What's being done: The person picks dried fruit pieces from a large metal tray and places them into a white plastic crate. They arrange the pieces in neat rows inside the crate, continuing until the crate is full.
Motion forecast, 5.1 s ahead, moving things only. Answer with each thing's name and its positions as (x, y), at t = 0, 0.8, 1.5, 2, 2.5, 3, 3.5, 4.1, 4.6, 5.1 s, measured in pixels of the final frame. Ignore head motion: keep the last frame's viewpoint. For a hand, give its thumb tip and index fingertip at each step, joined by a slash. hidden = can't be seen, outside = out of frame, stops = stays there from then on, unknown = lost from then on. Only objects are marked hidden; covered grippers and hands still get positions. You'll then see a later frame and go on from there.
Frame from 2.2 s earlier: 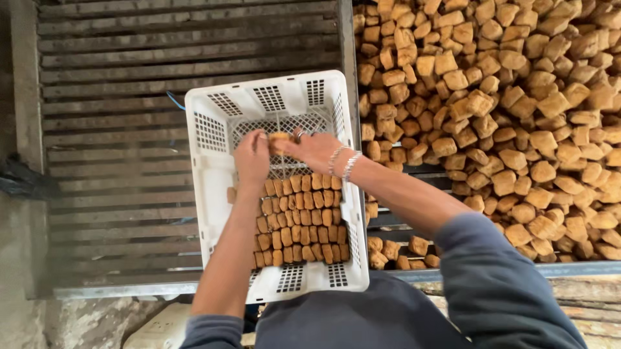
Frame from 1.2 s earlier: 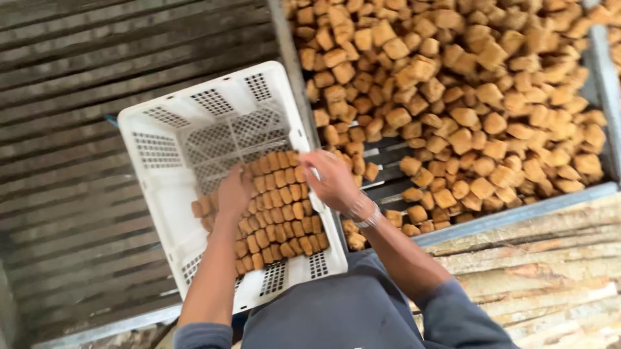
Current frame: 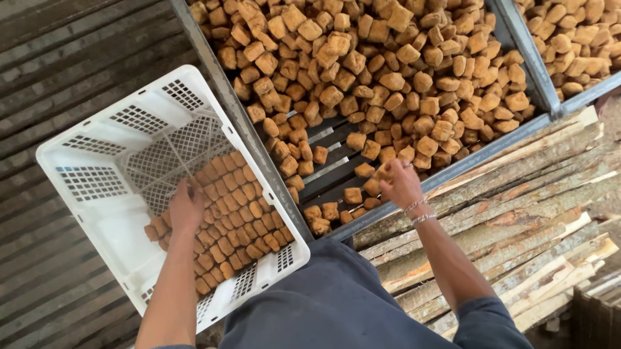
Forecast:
handful of golden-brown cubes: (385, 174) (355, 178) (369, 145) (354, 135) (219, 125) (164, 191) (175, 207) (173, 202) stops
handful of golden-brown cubes: hidden hidden hidden hidden hidden hidden hidden hidden (431, 146) (410, 152)
left hand: (198, 189)/(185, 177) (199, 188)/(183, 176) (200, 191)/(184, 178) (200, 194)/(184, 182) (162, 198)/(155, 192) (134, 183)/(142, 186) (158, 214)/(158, 209) (189, 181)/(185, 188) (173, 190)/(163, 180) (171, 205)/(164, 198)
right hand: (377, 181)/(387, 169) (346, 196)/(356, 173) (359, 157)/(373, 131) (354, 154)/(352, 129) (217, 156)/(215, 118) (180, 195)/(162, 200) (186, 200)/(176, 197) (382, 144)/(378, 140) (427, 151)/(437, 142) (402, 163)/(416, 153)

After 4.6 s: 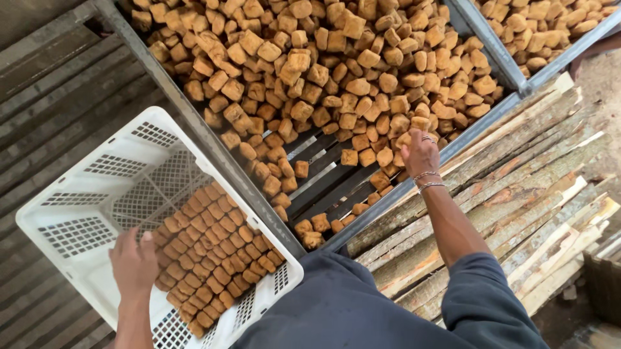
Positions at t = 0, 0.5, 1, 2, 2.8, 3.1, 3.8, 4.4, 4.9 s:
handful of golden-brown cubes: (405, 142) (384, 153) (366, 153) (330, 74) (342, 64) (308, 70) (134, 154) (172, 201) (169, 183)
left hand: (148, 238)/(136, 230) (148, 254)/(141, 247) (158, 257)/(154, 254) (156, 270)/(157, 267) (151, 272)/(152, 270) (146, 274)/(148, 271) (107, 227)/(110, 224) (145, 206)/(151, 207) (157, 206)/(149, 197)
right hand: (402, 149)/(410, 138) (378, 165)/(391, 152) (360, 164)/(371, 145) (319, 92)/(342, 62) (325, 78)/(361, 46) (310, 88)/(321, 51) (154, 173)/(131, 172) (185, 189)/(180, 190) (257, 140)/(253, 130)

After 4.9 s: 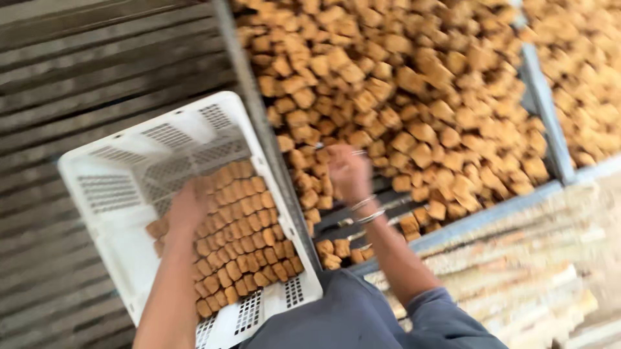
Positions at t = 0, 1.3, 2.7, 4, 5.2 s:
handful of golden-brown cubes: hidden (410, 177) (385, 194) (348, 152) (335, 184)
left hand: (204, 192)/(197, 180) (207, 197)/(186, 177) (209, 202)/(188, 185) (209, 205)/(188, 187) (247, 206)/(249, 200)
right hand: (333, 162)/(332, 151) (395, 176)/(411, 172) (371, 198)/(387, 187) (338, 163)/(355, 145) (325, 194)/(358, 157)

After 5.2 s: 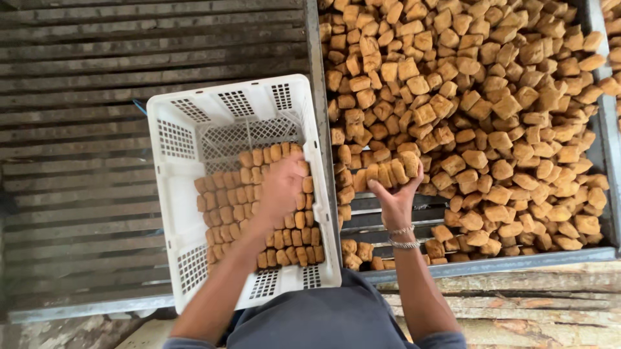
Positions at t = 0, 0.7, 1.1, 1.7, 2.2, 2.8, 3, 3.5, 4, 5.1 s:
handful of golden-brown cubes: (390, 172) (273, 160) (227, 135) (231, 165) (233, 158) (225, 151) stops
handful of golden-brown cubes: hidden hidden hidden hidden hidden hidden hidden hidden (461, 217) (419, 203)
loose cluster of golden-brown cubes: hidden hidden hidden hidden hidden (465, 212) (420, 195) (373, 215) stops
left hand: (301, 170)/(304, 165) (257, 185)/(260, 174) (222, 160)/(225, 151) (224, 136)/(224, 150) (225, 148)/(223, 156) (226, 153)/(225, 147) (169, 165)/(170, 162) (159, 176)/(157, 171) (168, 177)/(159, 169) (172, 175)/(158, 166)
right hand: (372, 185)/(413, 161) (261, 177)/(284, 133) (222, 161)/(219, 113) (231, 161)/(236, 161) (241, 162)/(239, 145) (462, 209)/(493, 211) (416, 201)/(440, 199) (434, 226)/(445, 221) (439, 214)/(458, 211) (404, 212)/(427, 199)

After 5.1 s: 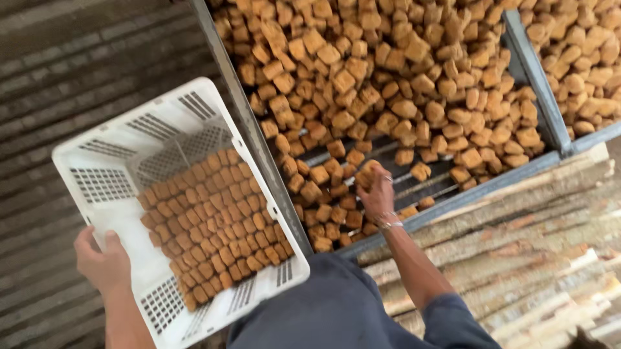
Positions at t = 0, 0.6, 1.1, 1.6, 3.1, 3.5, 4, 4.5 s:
handful of golden-brown cubes: (368, 174) (360, 156) (367, 188) (266, 143) (202, 149) stops
handful of golden-brown cubes: hidden hidden hidden hidden hidden (354, 216) (341, 200) (358, 199)
left hand: (110, 233)/(92, 229) (112, 238)/(93, 232) (115, 225)/(97, 218) (177, 171)/(176, 164) (188, 174)/(178, 160) (253, 167)/(242, 148) (257, 175)/(240, 154) (256, 175)/(240, 156)
right hand: (359, 187)/(374, 168) (354, 173)/(365, 150) (356, 207)/(372, 180) (257, 168)/(258, 142) (356, 197)/(355, 191) (360, 217)/(360, 209) (339, 222)/(337, 203) (348, 206)/(362, 191)

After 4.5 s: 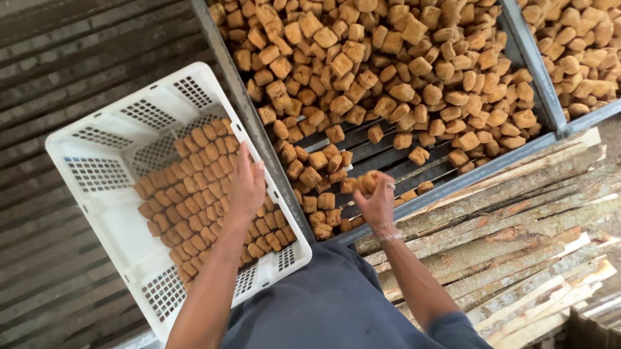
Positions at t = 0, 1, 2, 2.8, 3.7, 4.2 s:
handful of golden-brown cubes: (362, 184) (330, 171) (295, 141) (123, 131) (148, 165) (148, 173)
left hand: (259, 161)/(242, 142) (258, 165)/(241, 144) (246, 159)/(236, 144) (138, 158)/(154, 152) (143, 172)/(143, 171) (172, 166)/(175, 167)
right hand: (353, 192)/(367, 176) (315, 172)/(340, 152) (298, 150)/(331, 112) (151, 156)/(131, 109) (166, 159)/(162, 157) (186, 169)/(175, 148)

